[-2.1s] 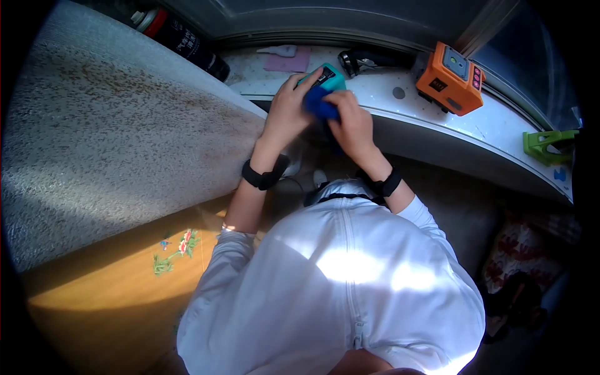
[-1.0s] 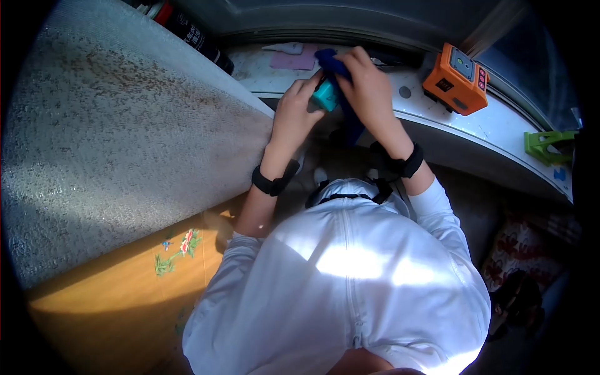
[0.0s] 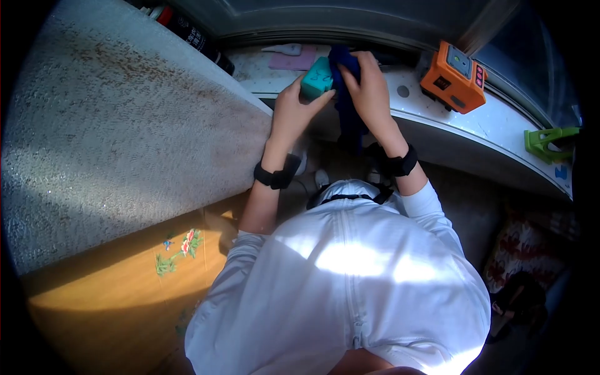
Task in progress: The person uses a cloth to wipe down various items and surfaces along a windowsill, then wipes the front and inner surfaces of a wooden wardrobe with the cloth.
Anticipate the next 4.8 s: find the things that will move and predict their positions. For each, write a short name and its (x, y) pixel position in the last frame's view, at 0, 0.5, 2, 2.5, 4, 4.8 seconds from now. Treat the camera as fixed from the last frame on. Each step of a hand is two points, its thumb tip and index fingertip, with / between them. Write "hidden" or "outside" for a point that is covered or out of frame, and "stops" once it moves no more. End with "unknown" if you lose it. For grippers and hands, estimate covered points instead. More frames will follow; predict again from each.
blue cloth: (344, 86) (373, 81) (342, 88) (337, 69) (356, 96) (351, 112)
small teal box-shaped device: (318, 79) (334, 90) (330, 89) (330, 89) (342, 76) (344, 75)
left hand: (329, 95)/(315, 78) (319, 83)/(329, 98) (339, 102)/(322, 73) (348, 87)/(328, 68) (339, 102)/(338, 61) (353, 86)/(339, 64)
right hand: (344, 68)/(350, 57) (367, 85)/(374, 69) (346, 95)/(345, 75) (337, 67)/(339, 54) (356, 109)/(362, 94) (348, 118)/(350, 104)

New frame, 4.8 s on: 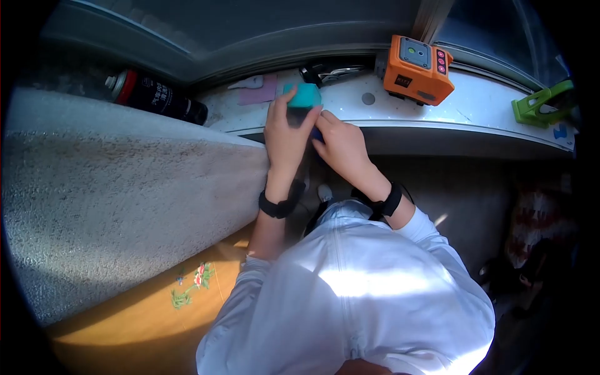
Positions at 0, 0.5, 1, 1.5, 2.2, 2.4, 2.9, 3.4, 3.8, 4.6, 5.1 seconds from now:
blue cloth: (317, 134) (439, 148) (498, 154) (444, 141) (336, 128) (320, 126) (320, 122) (320, 125) (323, 125) (331, 127) (329, 129)
small teal box-shaped device: (302, 99) (375, 126) (471, 95) stops
small white glue tube: (248, 82) (248, 82) (248, 82) (248, 82) (248, 82) (248, 82) (254, 83) (265, 90) (294, 89) (348, 72) (349, 68)
left hand: (312, 108)/(293, 90) (383, 142)/(373, 116) (477, 114)/(475, 85) (325, 109)/(326, 101) (217, 112)/(214, 102) (229, 98)/(225, 86) (244, 93)/(242, 85) (262, 95)/(257, 85) (296, 94)/(293, 81) (355, 77)/(340, 65) (360, 77)/(340, 63)
right hand: (315, 141)/(315, 126) (438, 140)/(442, 129) (502, 142)/(507, 140) (442, 140)/(448, 131) (338, 124)/(344, 114) (330, 122)/(327, 106) (329, 121)/(325, 104) (330, 127)/(323, 109) (334, 131)/(326, 112) (335, 136)/(328, 119) (335, 136)/(327, 119)

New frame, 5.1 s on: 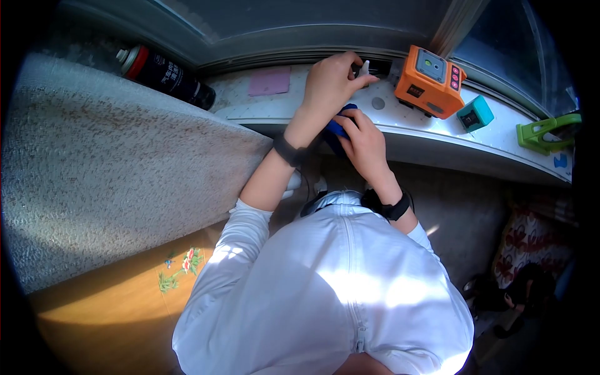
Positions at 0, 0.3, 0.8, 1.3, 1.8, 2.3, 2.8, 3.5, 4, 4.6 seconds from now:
blue cloth: (337, 128) (331, 123) (330, 124) (330, 124) (330, 124) (331, 123) (333, 125) (338, 132) (293, 121) (272, 120)
pink paper square: (269, 81) (269, 81) (273, 78) (257, 73) (251, 74) (339, 78) (369, 76) stops
left hand: (374, 82)/(356, 65) (327, 76)/(311, 63) (284, 91)/(276, 84) (235, 81)/(235, 77) (232, 84)/(233, 79) (310, 73)/(314, 67) (350, 74)/(345, 59) (321, 85)/(329, 78) (289, 148)/(287, 134) (251, 114)/(250, 111)

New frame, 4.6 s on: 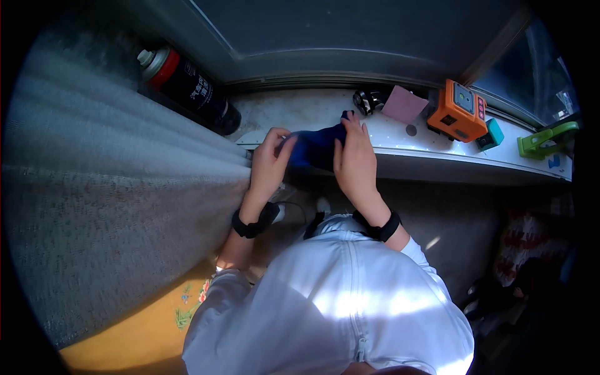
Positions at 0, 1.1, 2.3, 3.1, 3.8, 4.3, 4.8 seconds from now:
blue cloth: (316, 147) (280, 132) (260, 129) (249, 180) (259, 184) (282, 159) (293, 137)
left hand: (293, 139)/(290, 136) (281, 150)/(271, 134) (267, 151)/(256, 138) (233, 182)/(228, 171) (222, 181)/(223, 173) (234, 171)/(237, 162) (258, 169)/(264, 161)
right hand: (340, 141)/(345, 121) (300, 126)/(294, 105) (270, 125)/(258, 106) (275, 176)/(266, 168) (284, 173)/(292, 168) (322, 149)/(325, 133) (299, 141)/(307, 115)

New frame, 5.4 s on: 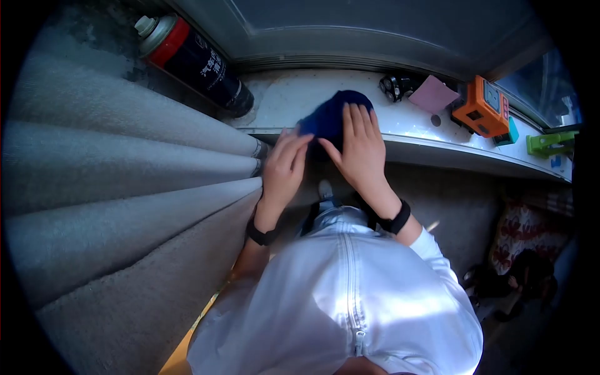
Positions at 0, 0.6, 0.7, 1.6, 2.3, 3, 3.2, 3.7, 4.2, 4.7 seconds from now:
blue cloth: (331, 118) (309, 89) (291, 92) (352, 106) (381, 120) (401, 121) (403, 124) (360, 153) (301, 138) (332, 118)
pink paper square: (433, 95) (433, 95) (433, 95) (433, 95) (430, 125) (439, 124) (438, 123) (432, 119) (425, 119) (423, 124)
left hand: (302, 147)/(308, 134) (310, 124)/(300, 101) (300, 130)/(290, 104) (363, 154)/(357, 121) (382, 146)/(385, 118) (414, 140)/(408, 119) (414, 144)/(413, 130) (356, 162)/(352, 153) (301, 143)/(288, 133) (347, 131)/(350, 116)
right hand: (326, 137)/(347, 104) (310, 106)/(316, 81) (294, 107)/(297, 84) (358, 134)/(359, 106) (427, 143)/(428, 131) (446, 134)/(450, 130) (449, 127)/(452, 124) (445, 131)/(447, 128) (437, 128)/(437, 119) (436, 132)/(435, 125)

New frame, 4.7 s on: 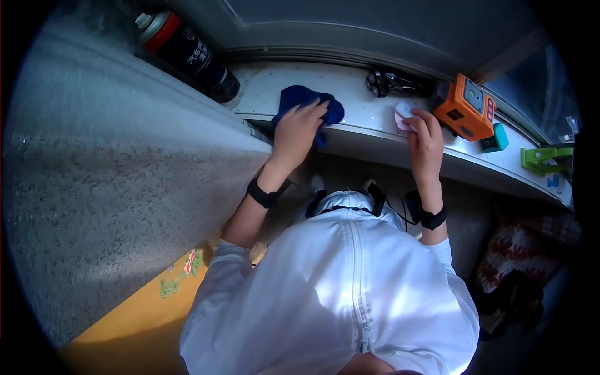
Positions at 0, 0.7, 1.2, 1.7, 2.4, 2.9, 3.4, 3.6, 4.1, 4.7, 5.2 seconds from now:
blue cloth: (306, 107) (300, 108) (380, 109) (385, 115) (396, 146) (336, 147) (315, 161) (337, 182) (361, 251) (309, 288) (267, 325)
small white glue tube: (404, 110) (317, 64) (318, 64) (318, 64) (318, 64) (318, 64) (318, 64) (318, 64) hidden hidden hidden
pink paper square: (403, 122) (315, 83) (347, 88) (347, 88) (347, 88) (347, 88) (347, 88) (347, 88) hidden hidden hidden
small round coin: (415, 117) (415, 117) (420, 116) (421, 139) (440, 147) (399, 104) (398, 108) (398, 108) (398, 108) hidden hidden
left hand: (319, 120)/(323, 106) (324, 128)/(329, 114) (391, 119)/(393, 106) (413, 118)/(416, 106) (398, 160)/(403, 153) (329, 145)/(329, 138) (306, 161)/(306, 152) (332, 182)/(332, 173) (340, 247)/(341, 239) (285, 292)/(270, 286) (274, 314)/(264, 307)
right hand: (412, 129)/(410, 121) (331, 99)/(326, 85) (421, 133)/(424, 118) (422, 146)/(425, 137) (442, 153)/(445, 149) (402, 113)/(402, 106) (335, 201)/(336, 189) (349, 211)/(351, 186) (377, 240)/(376, 233) (313, 272)/(317, 269) (256, 339)/(259, 336)

